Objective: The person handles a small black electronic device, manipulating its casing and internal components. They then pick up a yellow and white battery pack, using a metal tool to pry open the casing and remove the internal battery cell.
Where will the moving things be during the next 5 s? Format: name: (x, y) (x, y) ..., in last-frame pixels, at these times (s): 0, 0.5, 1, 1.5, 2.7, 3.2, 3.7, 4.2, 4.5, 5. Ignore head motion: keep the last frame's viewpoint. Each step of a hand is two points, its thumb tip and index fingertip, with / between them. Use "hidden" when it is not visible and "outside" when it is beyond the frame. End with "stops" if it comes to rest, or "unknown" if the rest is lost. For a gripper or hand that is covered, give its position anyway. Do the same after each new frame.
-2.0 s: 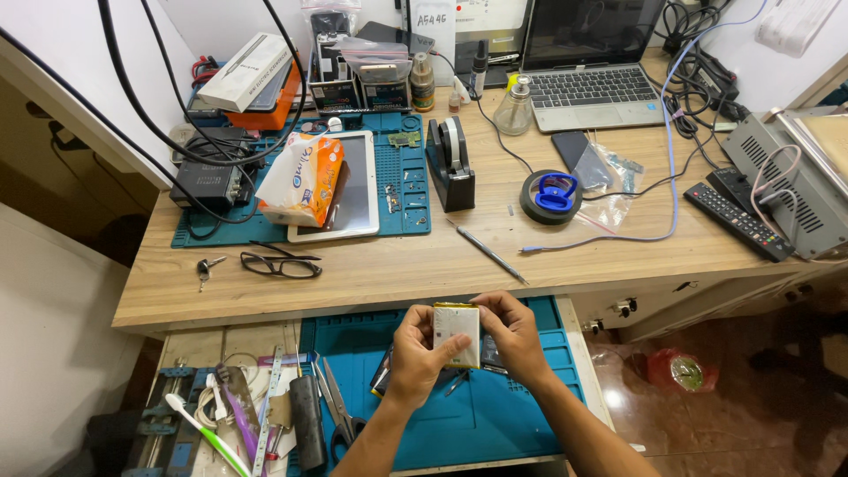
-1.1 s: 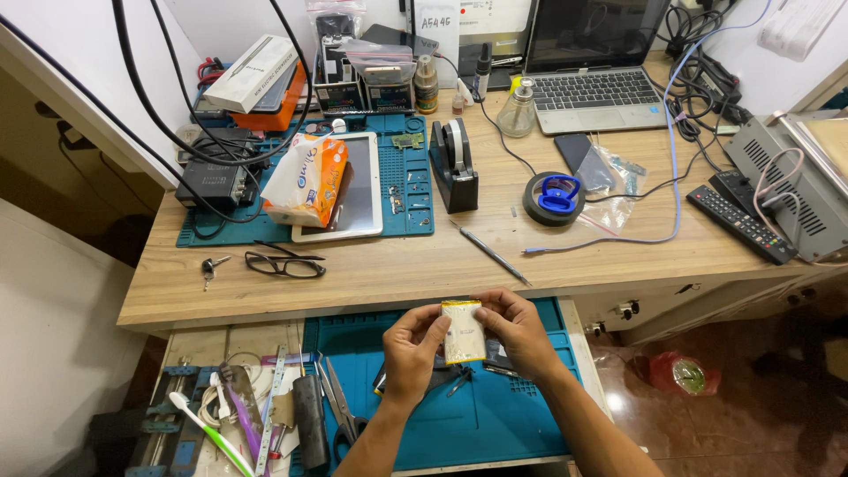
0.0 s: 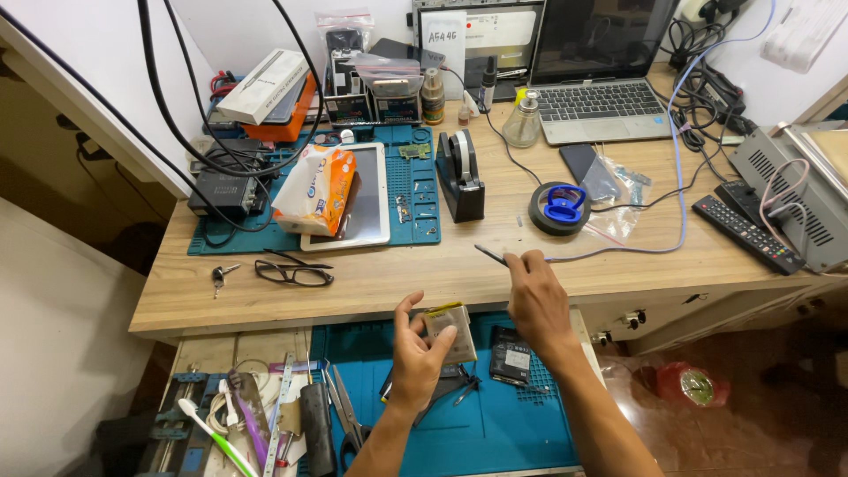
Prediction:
thin metal craft knife: (496, 258) (477, 313) (481, 321) (481, 323) (453, 345) stops
left hand: (451, 330)/(424, 294) (453, 328)/(447, 316) (449, 325)/(447, 319) (445, 327)/(447, 320) (444, 325)/(445, 322) stops
right hand: (526, 276)/(511, 255) (463, 337)/(473, 339) (461, 342)/(472, 350) (461, 348)/(473, 355) (455, 358)/(457, 339) (453, 360)/(456, 344) stops

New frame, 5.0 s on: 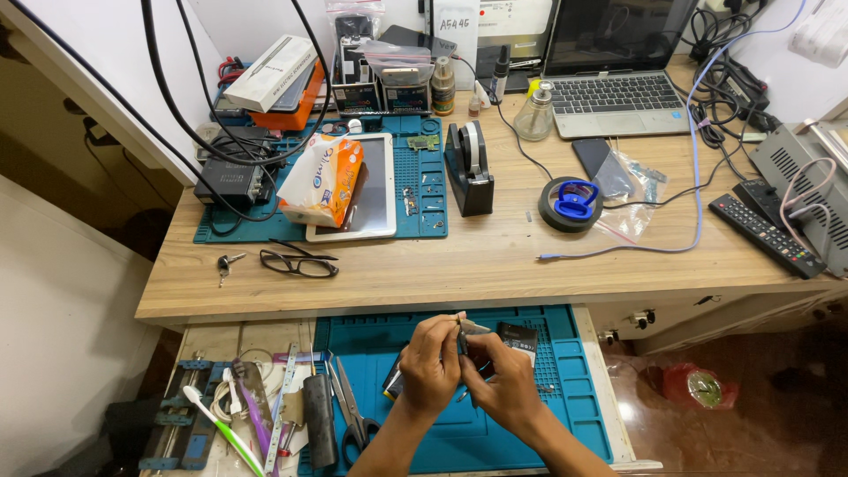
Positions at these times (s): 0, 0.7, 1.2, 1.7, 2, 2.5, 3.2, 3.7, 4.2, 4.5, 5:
thin metal craft knife: (462, 346) (461, 347) (460, 348) (467, 341) (470, 343) (470, 339) (489, 324) (489, 335) (481, 344) (485, 343) (481, 352)
right hand: (460, 357)/(461, 347) (455, 358)/(459, 349) (459, 362)/(457, 346) (468, 358)/(465, 342) (474, 355)/(467, 342) (474, 354)/(468, 341) (469, 333)/(478, 341) (469, 337)/(480, 344) (465, 341)/(467, 339) (475, 335)/(472, 326) (479, 335)/(468, 332)

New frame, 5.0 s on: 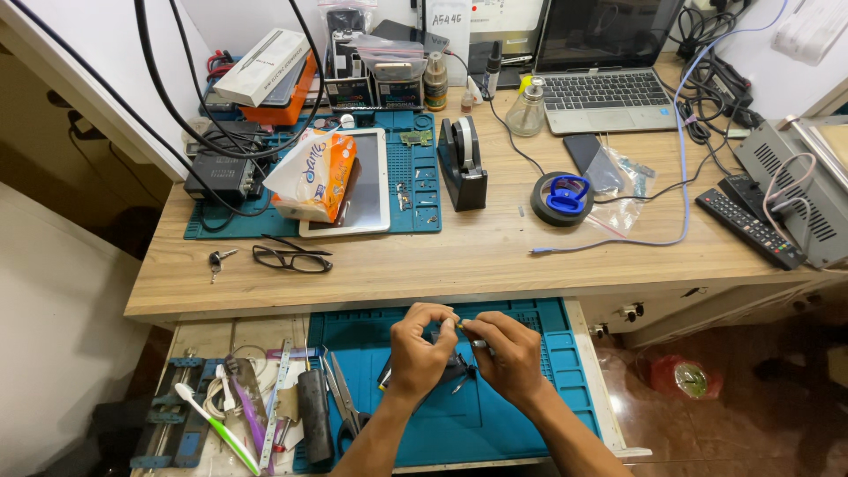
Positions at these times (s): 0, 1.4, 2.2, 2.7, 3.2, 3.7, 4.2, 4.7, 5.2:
silver-white battery cell with yellow edges: (460, 331) (465, 334) (463, 337) (464, 328) (464, 327) (466, 331) (468, 332) (519, 307) (507, 321)
thin metal craft knife: (478, 343) (514, 321) (507, 324) (509, 340) (516, 342) (514, 332) (523, 333) (579, 320) (570, 322)
left hand: (450, 320)/(456, 323) (438, 306)/(453, 300) (455, 316)/(461, 318) (448, 313)/(453, 310) (437, 312)/(440, 305) (425, 307)/(431, 303) (430, 303)/(432, 299) (473, 321)/(477, 316) (474, 331)/(476, 319)
right hand: (475, 327)/(465, 324) (481, 323)/(477, 321) (472, 328)/(470, 325) (478, 326)/(478, 323) (483, 328)/(486, 327) (485, 326)/(488, 327) (491, 319)/(494, 324) (547, 300)/(550, 297) (533, 310)/(534, 311)

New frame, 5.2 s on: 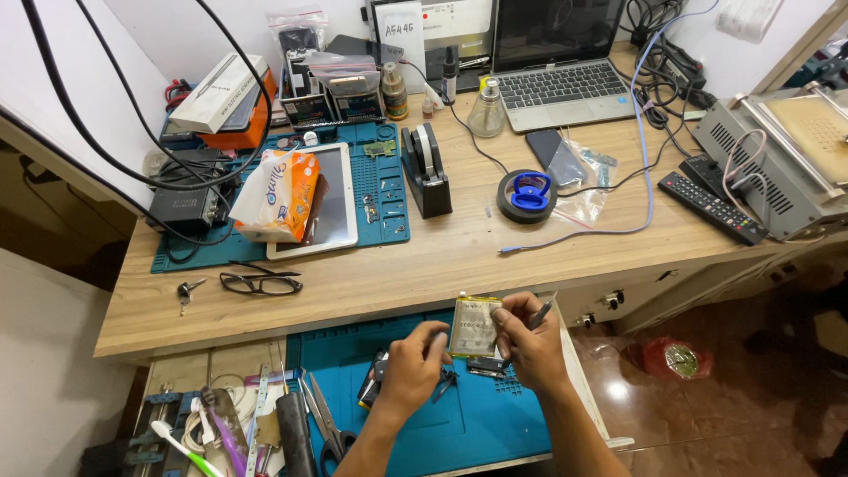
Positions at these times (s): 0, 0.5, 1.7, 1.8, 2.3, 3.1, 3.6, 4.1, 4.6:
silver-white battery cell with yellow edges: (474, 326) (442, 350) (443, 352) (441, 351) (445, 352) (440, 359) (445, 357) (449, 346) (448, 338)
thin metal craft knife: (535, 321) (504, 333) (484, 343) (478, 348) (464, 360) (500, 342) (500, 336) (509, 332) (510, 336)
left hand: (446, 338)/(448, 325) (445, 344)/(452, 332) (451, 354)/(459, 342) (451, 353)/(459, 341) (449, 358)/(452, 355) (443, 351)/(451, 343) (447, 350)/(456, 341) (447, 345)/(453, 332) (443, 339)/(443, 318)
right hand: (498, 312)/(501, 313) (467, 330)/(466, 337) (460, 335)/(458, 339) (458, 336)/(459, 331) (465, 331)/(467, 341) (465, 338)/(461, 341) (469, 335)/(465, 346) (468, 339)/(464, 335) (465, 341)/(463, 337)

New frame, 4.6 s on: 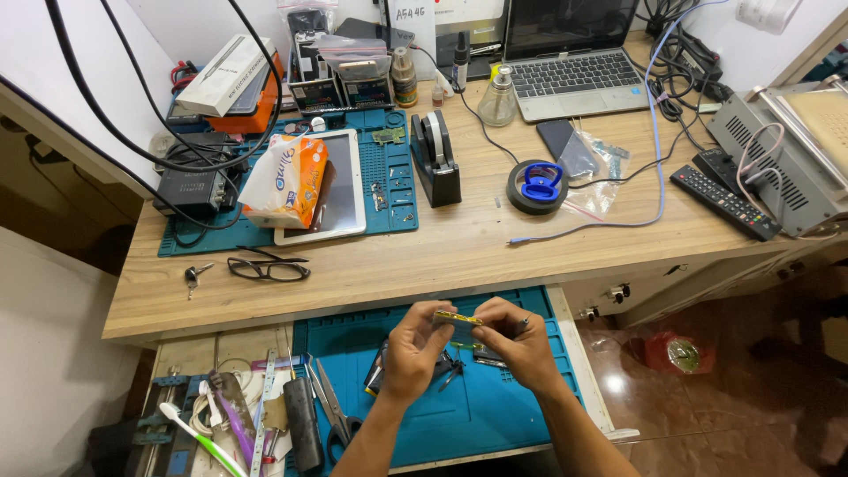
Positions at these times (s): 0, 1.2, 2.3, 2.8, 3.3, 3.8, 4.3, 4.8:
silver-white battery cell with yellow edges: (457, 326) (456, 357) (451, 353) (455, 354) (455, 354) (451, 352) (450, 347) (451, 329)
thin metal craft knife: (519, 326) (487, 343) (488, 343) (488, 340) (481, 340) (480, 343) (484, 346) (480, 368)
left hand: (452, 327)/(452, 307) (451, 339)/(451, 346) (446, 338)/(445, 348) (450, 338)/(450, 343) (444, 335)/(445, 343) (443, 340)/(442, 348) (442, 339)/(447, 344) (432, 326)/(440, 327)
right hand: (474, 330)/(472, 326) (461, 342)/(461, 350) (461, 343)/(456, 349) (463, 341)/(457, 345) (459, 339)/(455, 343) (458, 340)/(455, 347) (455, 340)/(454, 346) (461, 333)/(450, 336)

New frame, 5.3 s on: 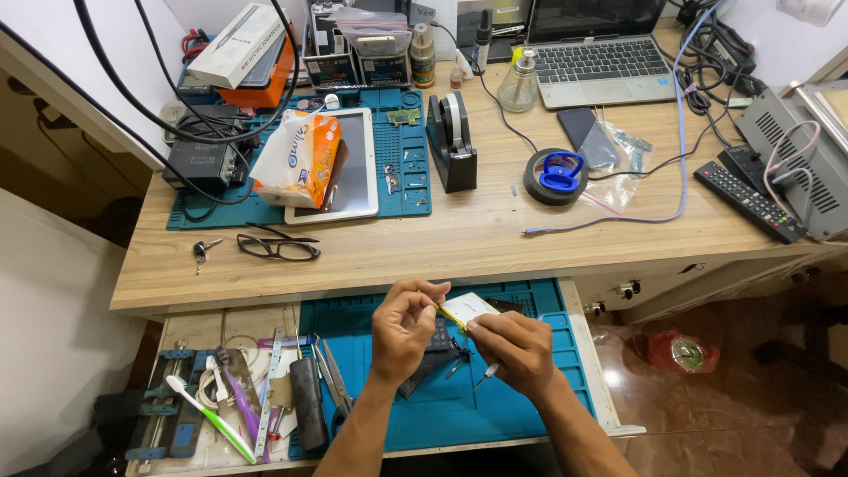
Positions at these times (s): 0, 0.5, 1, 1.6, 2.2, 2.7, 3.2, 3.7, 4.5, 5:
silver-white battery cell with yellow edges: (468, 311) (464, 312) (485, 296) (483, 310) (487, 311) (483, 317) (485, 330) (487, 332) (493, 333) (505, 327)
thin metal craft knife: (492, 370) (501, 363) (525, 330) (528, 330) (536, 328) (535, 327) (544, 320) (532, 313) (530, 316) (552, 310)
left hand: (433, 306)/(437, 314) (411, 301)/(420, 310) (440, 311)/(452, 308) (458, 305)/(464, 298) (462, 304)/(463, 324) (469, 310)/(457, 287) (455, 305)/(462, 312) (462, 309)/(460, 318) (449, 310)/(449, 319) (461, 312)/(469, 303)
right hand: (474, 331)/(465, 329) (479, 332)/(479, 323) (501, 304)/(505, 301) (497, 310)/(497, 308) (505, 306)/(503, 308) (502, 309)/(502, 308) (501, 314)/(500, 310) (498, 308)/(497, 291) (499, 317)/(500, 322) (515, 309)/(507, 314)

